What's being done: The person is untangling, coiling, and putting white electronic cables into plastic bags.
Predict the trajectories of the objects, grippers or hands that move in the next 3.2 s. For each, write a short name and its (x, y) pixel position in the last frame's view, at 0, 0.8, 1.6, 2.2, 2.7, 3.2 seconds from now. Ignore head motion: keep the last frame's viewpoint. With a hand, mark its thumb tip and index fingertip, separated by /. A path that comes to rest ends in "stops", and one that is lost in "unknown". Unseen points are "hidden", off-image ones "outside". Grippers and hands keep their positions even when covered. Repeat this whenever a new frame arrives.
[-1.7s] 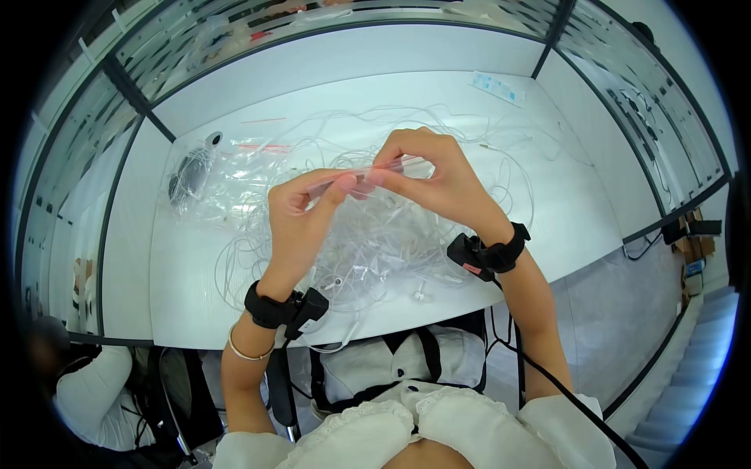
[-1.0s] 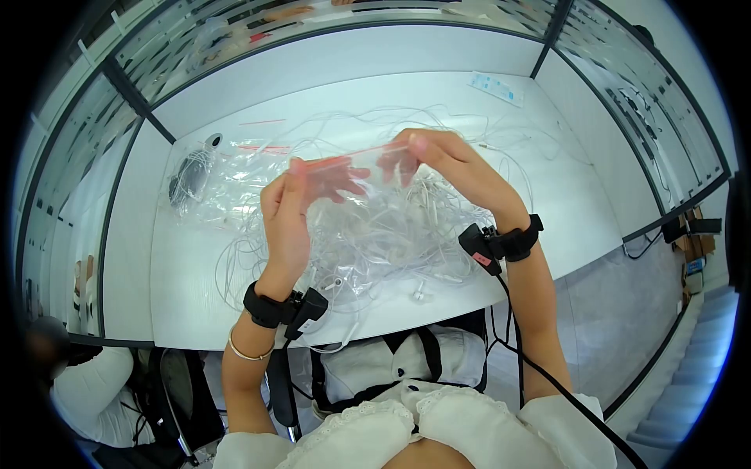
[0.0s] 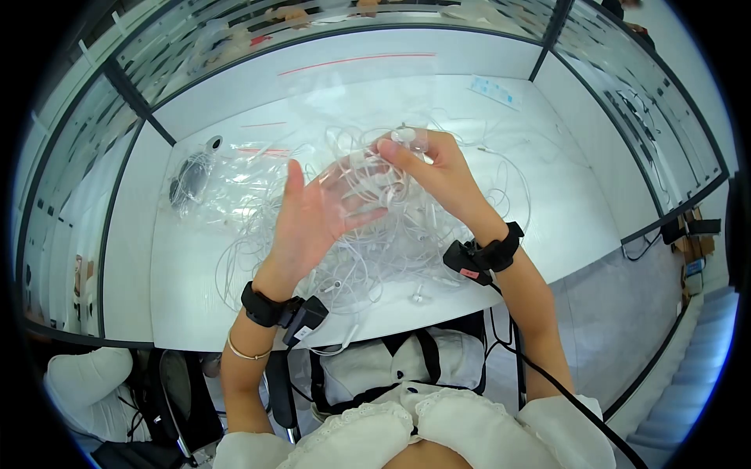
clear zip bag with coiled white cable: (366, 141) (447, 94) (511, 89) stops
left hand: (299, 154)/(367, 155) (340, 181)/(319, 129) (328, 179)/(337, 140) (336, 190)/(341, 163) (218, 167)/(231, 150) (167, 183)/(169, 176)
right hand: (382, 151)/(374, 148) (458, 88)/(441, 81) (549, 86)/(559, 88) (421, 111)/(418, 97) (354, 112)/(349, 101) (380, 119)/(385, 113)

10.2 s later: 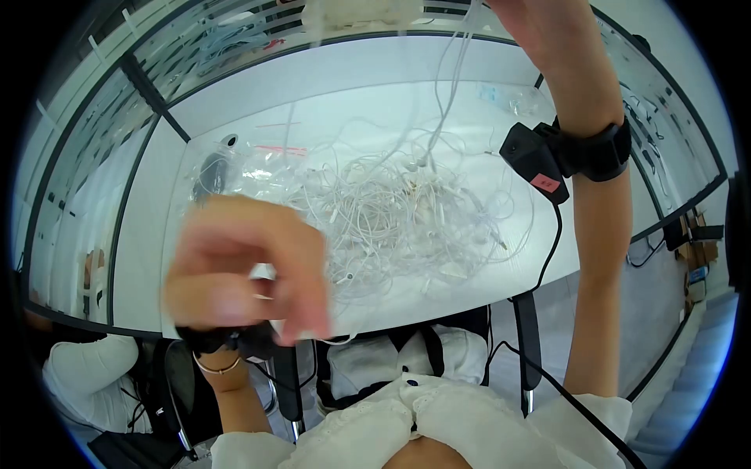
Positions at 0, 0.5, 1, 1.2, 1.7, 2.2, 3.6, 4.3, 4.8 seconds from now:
white earphone cable: (461, 53) (450, 57) (438, 64) (443, 55) (425, 63) (443, 69) (386, 70) (400, 76) (421, 91)
left hand: (224, 299)/(309, 299) (424, 30)/(415, 2) (418, 29)/(450, 77) (428, 75)/(433, 135) (393, 105)/(380, 157) (406, 112)/(410, 164) (363, 102)/(367, 154) (366, 120)/(359, 169) (365, 145)/(357, 183)

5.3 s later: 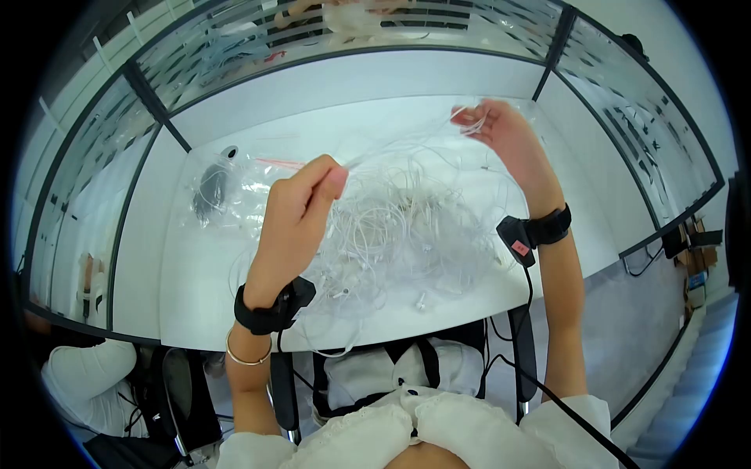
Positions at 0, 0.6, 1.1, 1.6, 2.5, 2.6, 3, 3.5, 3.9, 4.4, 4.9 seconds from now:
white earphone cable: (405, 138) (366, 171) (388, 132) (390, 151) (369, 193) (369, 193) (371, 187) (368, 177) (364, 194) (351, 182) (356, 184)
left hand: (342, 172)/(331, 194) (342, 176)/(328, 187) (364, 170)/(370, 201) (379, 180)/(391, 202) (410, 235)/(408, 219) (407, 237)/(406, 222) (395, 221)/(388, 222) (370, 198)/(359, 191) (368, 205)/(363, 196) (356, 187)/(349, 184) (364, 191)/(357, 189)
right hand: (488, 105)/(476, 119) (386, 161)/(406, 198) (419, 110)/(421, 153) (422, 138)/(403, 176) (376, 181)/(360, 189) (373, 189)/(356, 192) (374, 194)/(370, 184) (391, 190)/(382, 180) (392, 199)/(382, 196) (368, 182)/(353, 185) (376, 185)/(369, 187)

